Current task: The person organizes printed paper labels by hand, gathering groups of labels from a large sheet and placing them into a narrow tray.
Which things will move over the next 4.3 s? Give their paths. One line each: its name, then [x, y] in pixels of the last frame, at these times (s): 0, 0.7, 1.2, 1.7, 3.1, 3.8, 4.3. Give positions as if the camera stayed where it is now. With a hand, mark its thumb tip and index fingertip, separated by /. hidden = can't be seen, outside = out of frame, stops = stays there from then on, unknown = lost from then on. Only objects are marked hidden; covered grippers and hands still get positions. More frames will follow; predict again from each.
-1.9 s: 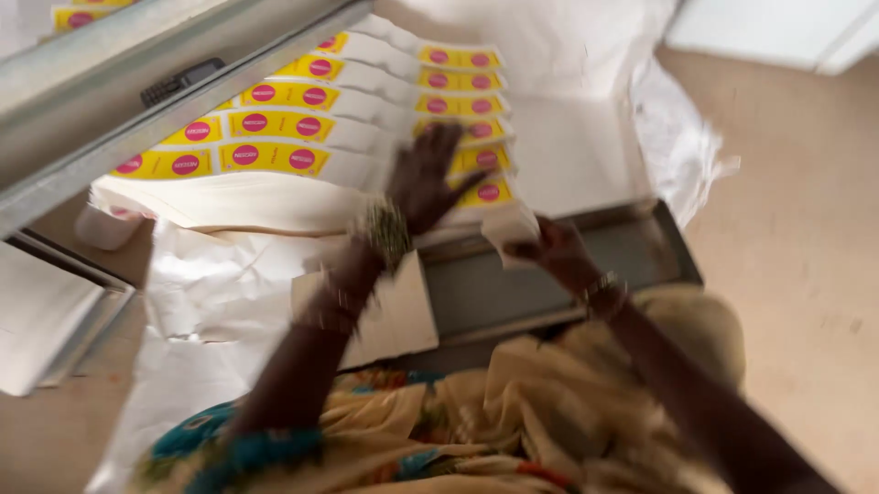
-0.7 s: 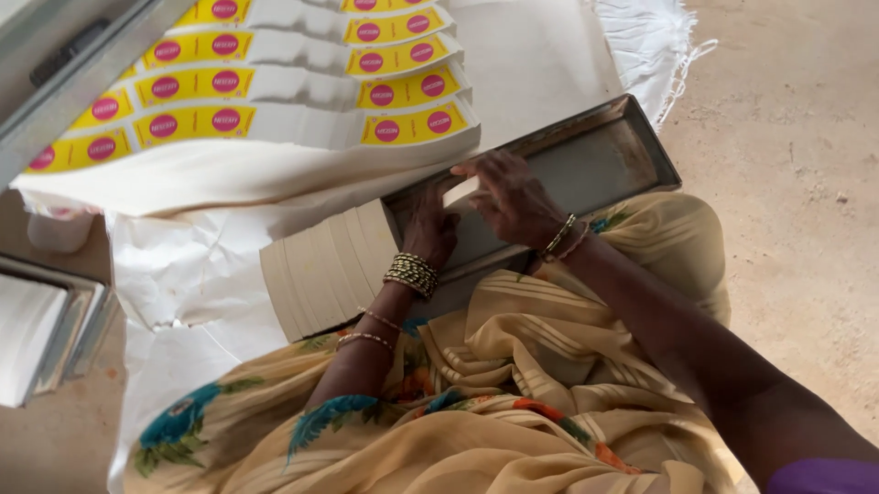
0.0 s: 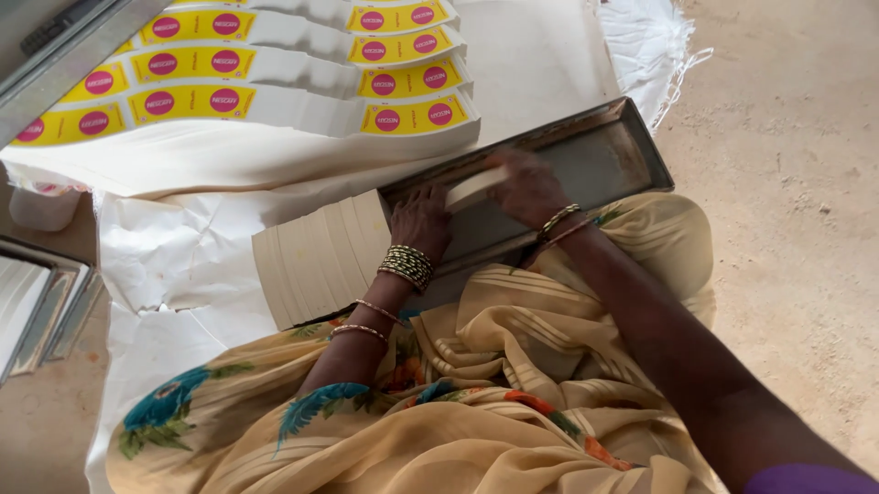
small stack of printed paper labels: [474, 187] [430, 202] [389, 242] stops
stack of printed paper labels: hidden hidden hidden hidden [392, 99] [400, 98] [361, 105]
left hand: [446, 216]/[444, 198] [445, 262]/[434, 237] [331, 209]/[319, 209] [338, 215]/[334, 225] [347, 75]/[321, 49] [345, 80]/[318, 49] [352, 76]/[326, 39]
right hand: [490, 191]/[490, 164] [433, 204]/[452, 219] [387, 219]/[417, 225] [387, 238]/[406, 209] [436, 165]/[409, 95] [403, 125]/[382, 98] [394, 98]/[402, 99]

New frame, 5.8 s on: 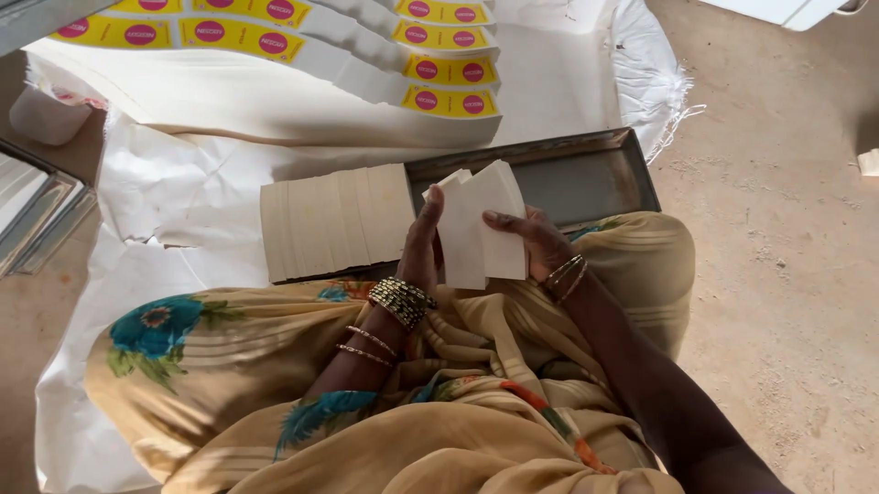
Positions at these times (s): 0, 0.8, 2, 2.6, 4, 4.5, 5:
stack of printed paper labels: [477, 226] [472, 195] [476, 197] [466, 211] [452, 215] [465, 214] [485, 193]
left hand: [438, 193]/[456, 193] [472, 209]/[462, 189] [443, 172]/[449, 169] [395, 184]/[392, 189] [418, 184]/[435, 174] [420, 183]/[444, 187] [461, 214]/[464, 180]
right hand: [491, 215]/[480, 209] [462, 229]/[493, 191] [499, 172]/[489, 167] [552, 169]/[523, 172] [455, 240]/[446, 212] [474, 239]/[467, 213] [501, 206]/[498, 175]

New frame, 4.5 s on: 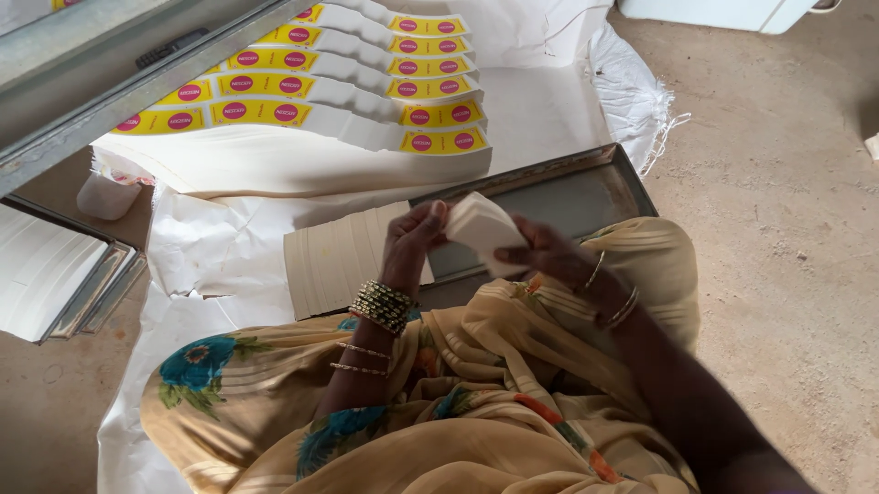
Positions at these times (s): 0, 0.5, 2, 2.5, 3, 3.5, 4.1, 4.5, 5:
stack of printed paper labels: [485, 231] [501, 209] [504, 190] [505, 198] [574, 194] [644, 242] [640, 235] [637, 240] [623, 251]
left hand: [438, 207]/[460, 208] [481, 231]/[479, 199] [476, 218]/[466, 196] [477, 224]/[467, 197] [531, 218]/[519, 186] [609, 254]/[600, 203] [609, 260]/[576, 188] [596, 257]/[595, 223] [583, 263]/[600, 223]
right hand: [496, 253]/[486, 229] [518, 219]/[511, 189] [527, 197]/[527, 156] [525, 207]/[517, 177] [602, 207]/[606, 177] [665, 268]/[704, 224] [677, 263]/[707, 211] [688, 257]/[741, 196] [660, 270]/[662, 223]

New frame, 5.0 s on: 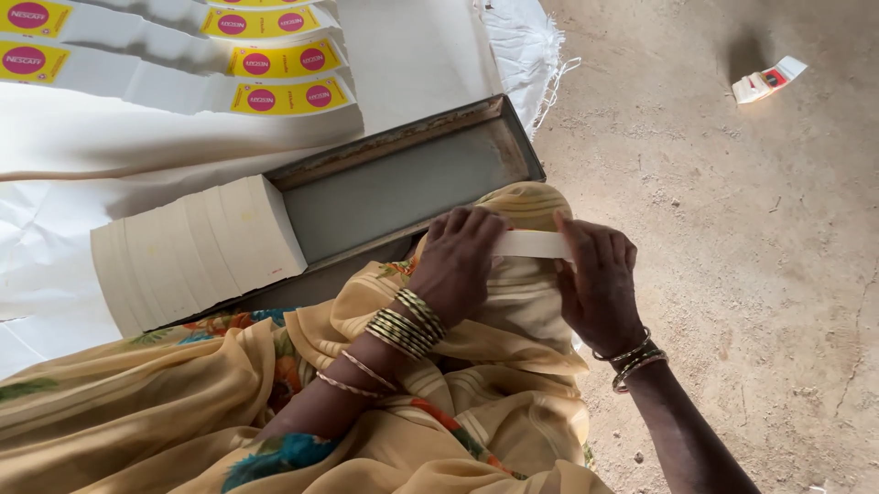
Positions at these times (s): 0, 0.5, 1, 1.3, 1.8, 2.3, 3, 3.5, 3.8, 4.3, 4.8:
stack of printed paper labels: [526, 244] [549, 248] [543, 243] [543, 250] [527, 233] [519, 239] [520, 239] [564, 254] [532, 250] [532, 245] [545, 244]
left hand: [486, 257]/[504, 215] [546, 272]/[544, 232] [496, 258]/[496, 223] [502, 266]/[502, 231] [503, 247]/[492, 210] [501, 283]/[434, 203] [485, 276]/[433, 193] [556, 275]/[551, 232] [515, 277]/[522, 213] [493, 266]/[499, 241] [494, 269]/[493, 233]
right hand: [559, 263]/[564, 215] [546, 279]/[559, 238] [568, 260]/[589, 202] [562, 270]/[591, 205] [558, 256]/[565, 212] [549, 258]/[564, 212] [543, 261]/[561, 210] [549, 281]/[558, 247] [519, 274]/[530, 231] [560, 258]/[568, 223] [577, 260]/[596, 211]

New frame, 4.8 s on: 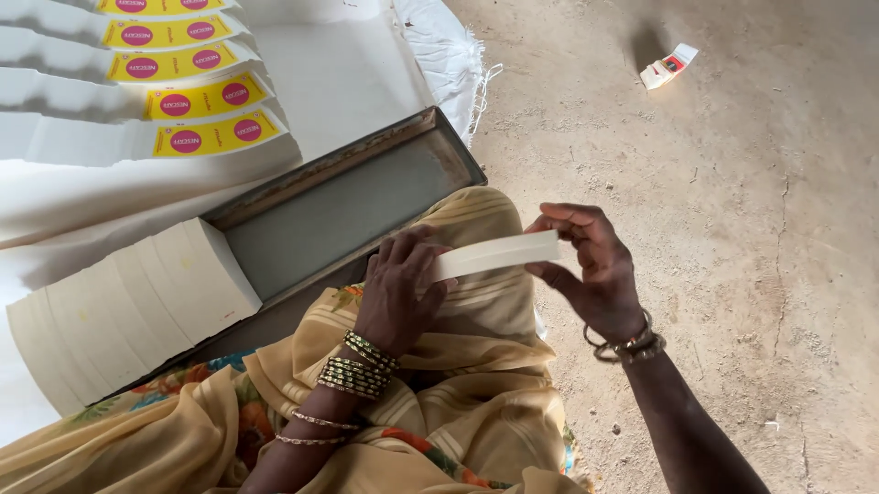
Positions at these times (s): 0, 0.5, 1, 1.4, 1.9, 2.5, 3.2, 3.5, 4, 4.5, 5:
stack of printed paper labels: [494, 254] [484, 251] [482, 270] [493, 276] [458, 240] [286, 220] [222, 259] [231, 256] [243, 243] [249, 251] [254, 287]
left hand: [447, 284]/[442, 248] [449, 287]/[447, 252] [446, 289]/[444, 268] [439, 292]/[441, 262] [417, 290]/[411, 244] [299, 292]/[273, 260] [146, 245]/[117, 240] [218, 227]/[195, 190] [222, 223]/[199, 184] [239, 226]/[202, 179] [123, 55]/outside
right hand: [527, 267]/[539, 215] [497, 266]/[523, 187] [502, 286]/[509, 235] [508, 289]/[520, 253] [497, 240]/[510, 193] [298, 222]/[329, 151] [232, 257]/[247, 197] [244, 274]/[247, 212] [268, 282]/[259, 237] [259, 283]/[262, 251] [250, 100]/[238, 43]

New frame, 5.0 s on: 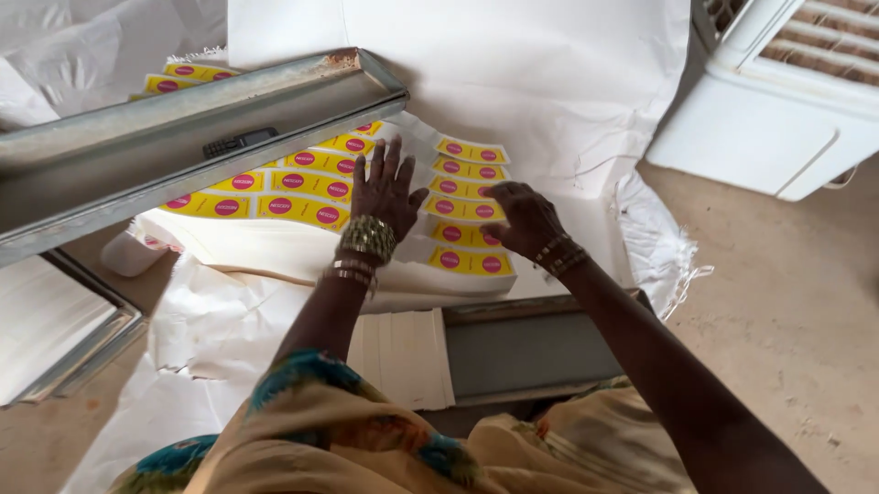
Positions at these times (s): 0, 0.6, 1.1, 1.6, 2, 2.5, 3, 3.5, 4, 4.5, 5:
fanned bunch of printed paper labels: [467, 189] [472, 191] [466, 195] [463, 186] [470, 189] [469, 192] [499, 163] [556, 274] [511, 375] [576, 344] [478, 341]
left hand: [423, 190]/[408, 154] [430, 194]/[413, 162] [426, 195]/[413, 164] [423, 196]/[411, 164] [421, 196]/[412, 167] [421, 197]/[415, 168] [419, 198]/[415, 171] [428, 191]/[415, 165] [476, 354]/[479, 341] [409, 308]/[419, 306] [464, 333]/[461, 313]
right hand: [484, 227]/[490, 192] [481, 227]/[460, 188] [481, 225]/[459, 193] [459, 201]/[447, 175] [461, 192]/[463, 184] [470, 196]/[454, 177] [491, 175]/[493, 162] [593, 264]/[581, 248] [529, 373]/[532, 360] [579, 338]/[577, 311] [481, 345]/[502, 327]

